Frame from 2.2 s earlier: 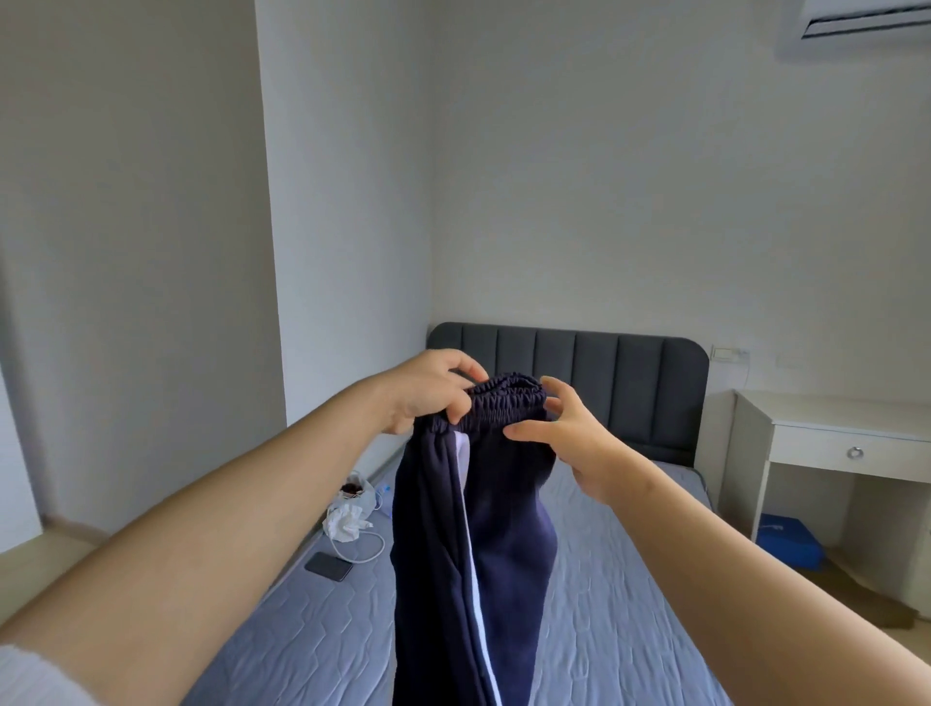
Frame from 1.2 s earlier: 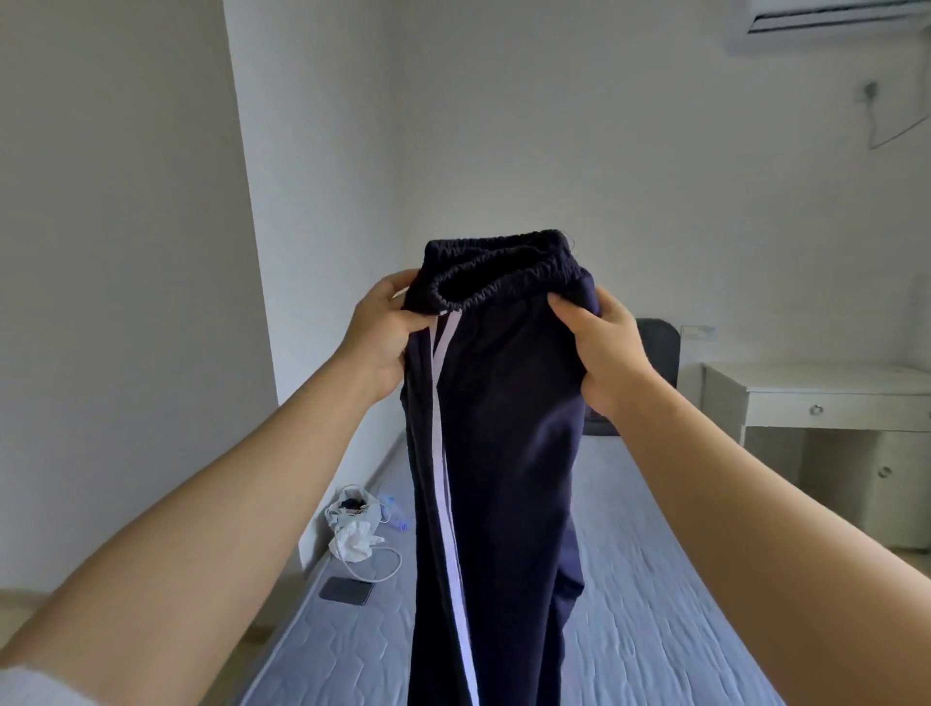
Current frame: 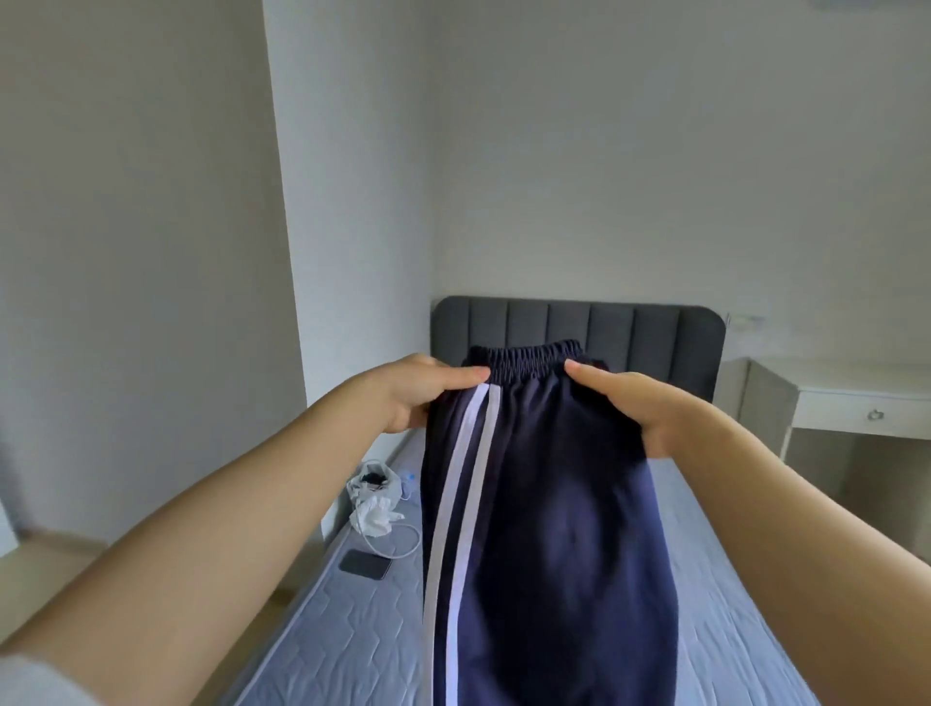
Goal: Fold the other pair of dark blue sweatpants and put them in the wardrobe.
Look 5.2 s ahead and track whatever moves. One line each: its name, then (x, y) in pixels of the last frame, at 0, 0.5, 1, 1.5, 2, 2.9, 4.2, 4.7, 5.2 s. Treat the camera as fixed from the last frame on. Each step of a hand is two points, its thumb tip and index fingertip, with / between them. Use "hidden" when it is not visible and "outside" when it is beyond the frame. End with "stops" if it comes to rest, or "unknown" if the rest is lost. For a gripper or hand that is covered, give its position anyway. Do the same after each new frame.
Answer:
dark blue sweatpants with white side stripes: (545, 531) (540, 415) (550, 521) outside outside outside outside outside outside
left hand: (494, 375)/(486, 395) (506, 238)/(504, 216) (499, 433)/(501, 399) outside outside outside outside outside outside
right hand: (552, 366)/(551, 404) (592, 236)/(593, 224) (601, 441)/(599, 409) outside outside outside outside outside outside

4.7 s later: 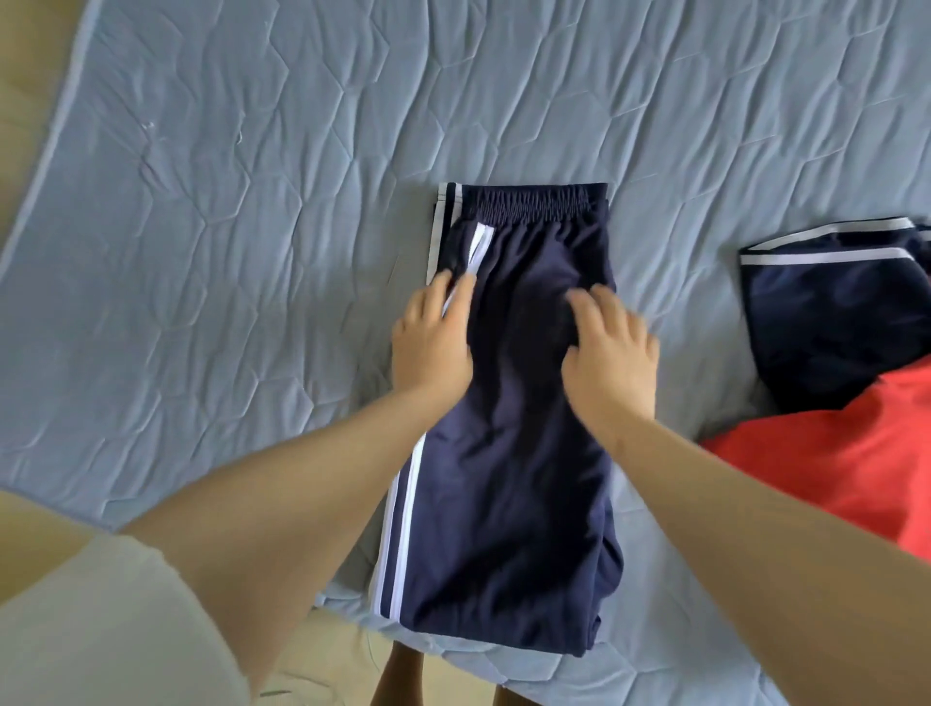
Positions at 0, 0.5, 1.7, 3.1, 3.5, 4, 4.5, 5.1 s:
dark blue sweatpants with white side stripes: (506, 422) (518, 397) (500, 569) (512, 423) (514, 424) (513, 417) (513, 424) (422, 513)
left hand: (453, 338)/(464, 267) (449, 613)/(454, 526) (367, 656)/(376, 663) (420, 454)/(400, 446) (492, 409)/(497, 352) (490, 409)/(483, 351) (461, 429)/(447, 362) (321, 506)/(322, 413)
right hand: (583, 349)/(577, 288) (514, 672)/(524, 577) outside (566, 488)/(584, 418) (542, 402)/(549, 341) (537, 395)/(563, 340) (549, 438)/(581, 395) (495, 501)/(524, 426)

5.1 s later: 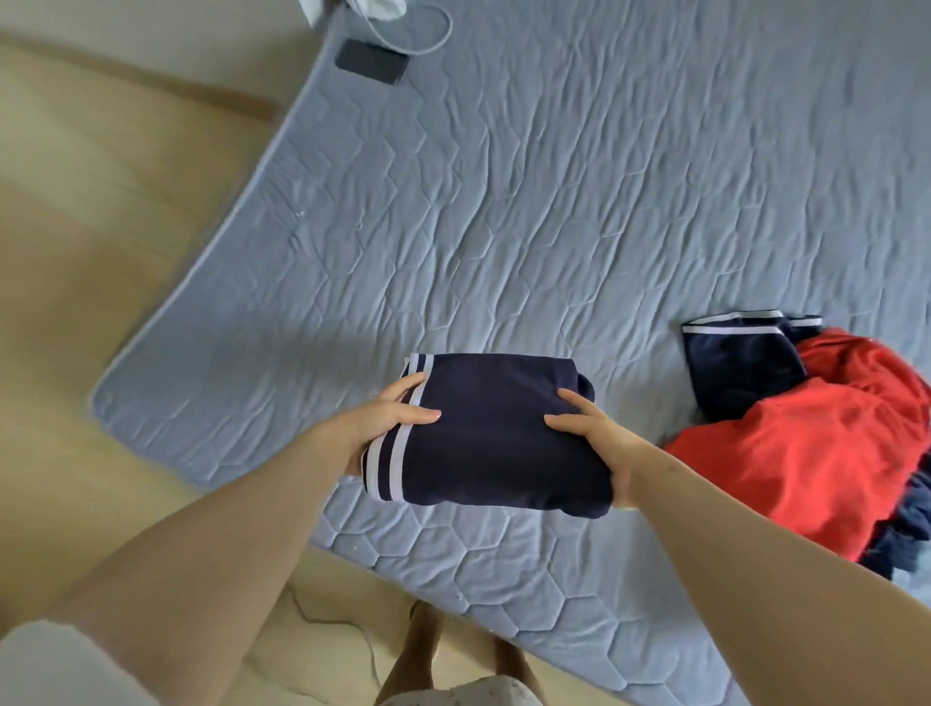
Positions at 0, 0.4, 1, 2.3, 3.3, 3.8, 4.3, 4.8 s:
dark blue sweatpants with white side stripes: (492, 432) (352, 211) hidden hidden hidden hidden hidden hidden
left hand: (437, 419)/(430, 378) (212, 195)/(198, 117) unknown
right hand: (538, 417)/(551, 387) (445, 152)/(465, 93) unknown

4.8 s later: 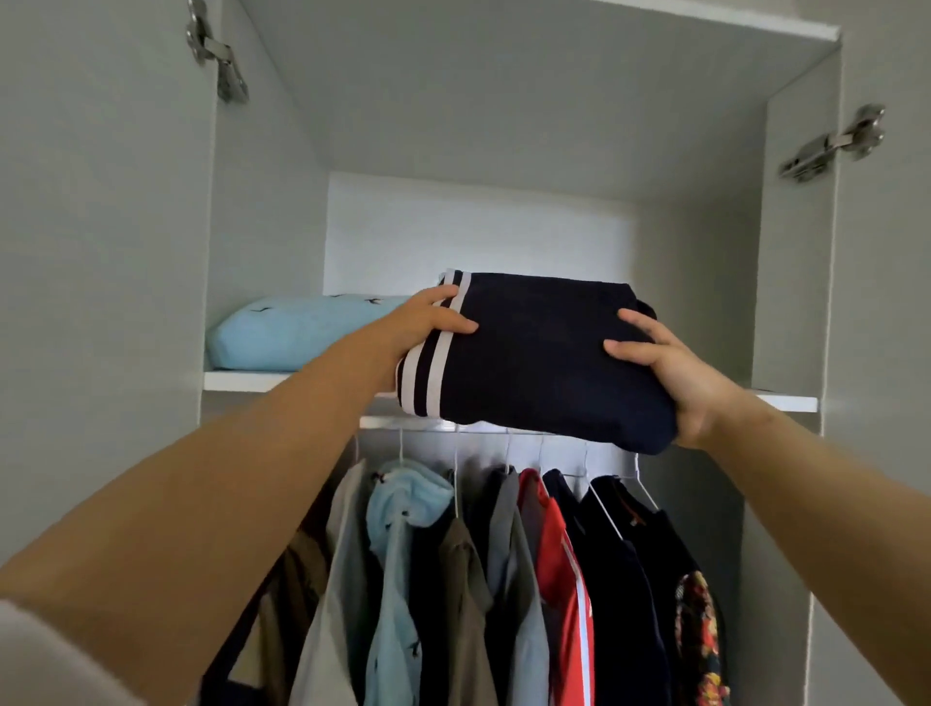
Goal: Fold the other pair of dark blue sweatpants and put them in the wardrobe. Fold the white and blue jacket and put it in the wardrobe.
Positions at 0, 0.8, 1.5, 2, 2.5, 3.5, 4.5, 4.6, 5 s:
dark blue sweatpants with white side stripes: (535, 357) (517, 334) (514, 343) (517, 347) (512, 343) hidden hidden hidden hidden
left hand: (471, 328)/(467, 292) (474, 315)/(472, 309) (480, 310)/(461, 297) (476, 324)/(472, 337) (477, 325)/(479, 311) unknown
right hand: (600, 344)/(610, 310) (551, 320)/(554, 304) (561, 332)/(559, 332) (559, 340)/(556, 352) (552, 343)/(549, 329) unknown

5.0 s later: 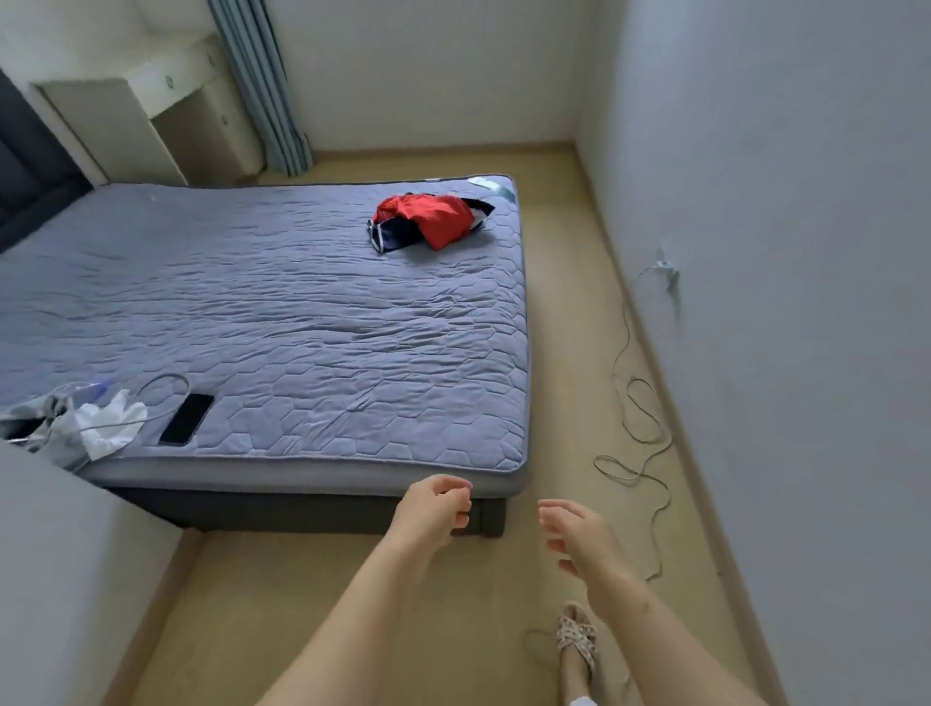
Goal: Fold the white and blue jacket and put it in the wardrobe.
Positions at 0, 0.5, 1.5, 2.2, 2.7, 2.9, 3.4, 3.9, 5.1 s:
white and blue jacket: (477, 214) (477, 214) (477, 214) (477, 214) (477, 214) (477, 214) (465, 213) (470, 223) (460, 54)
left hand: (463, 489)/(475, 485) (589, 334)/(595, 336) (575, 162)/(580, 161) (501, 141)/(504, 140) (462, 154)/(465, 151) (457, 167)/(459, 162) (472, 198)/(471, 205) (472, 212)/(461, 218) (436, 28)/(446, 13)
right hand: (540, 512)/(530, 503) (660, 344)/(650, 341) (616, 162)/(612, 162) (536, 130)/(533, 128) (491, 141)/(488, 144) (484, 152)/(483, 154) (470, 188)/(470, 190) (468, 201)/(464, 205) (452, 10)/outside

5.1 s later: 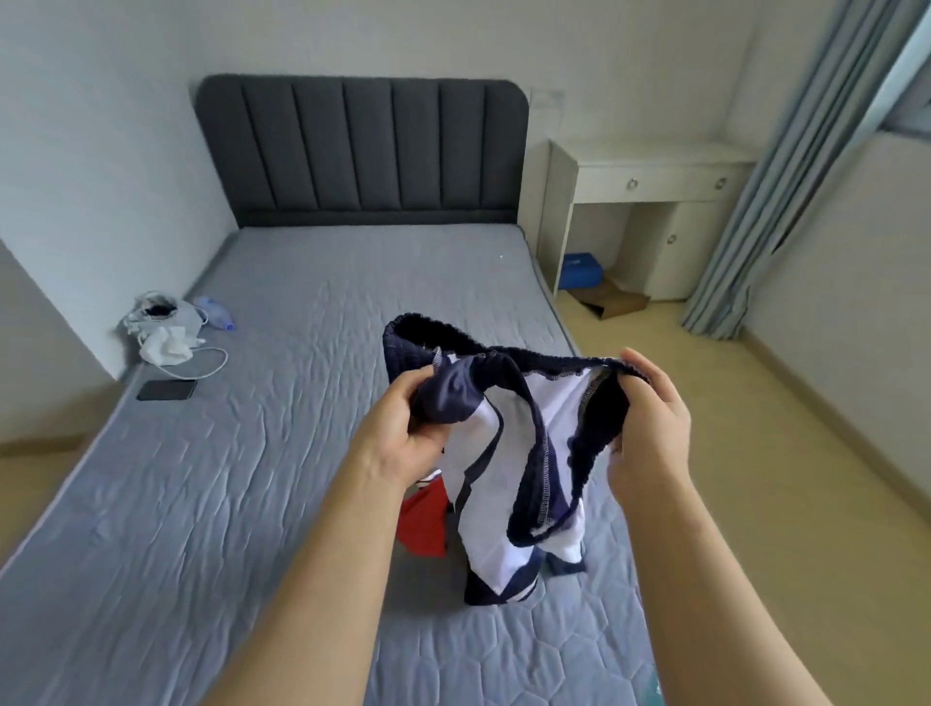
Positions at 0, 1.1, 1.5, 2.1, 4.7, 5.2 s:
white and blue jacket: (509, 459) (74, 444) (79, 459) (184, 407) (157, 434) (168, 446)
left hand: (443, 371)/(456, 369) outside outside (82, 378)/(101, 387) outside/(47, 313) (30, 321)/(9, 285)
right hand: (618, 376)/(617, 345) (36, 320)/(71, 264) (8, 419)/(54, 363) (116, 292)/(95, 271) (160, 309)/(136, 318) (122, 375)/(137, 386)

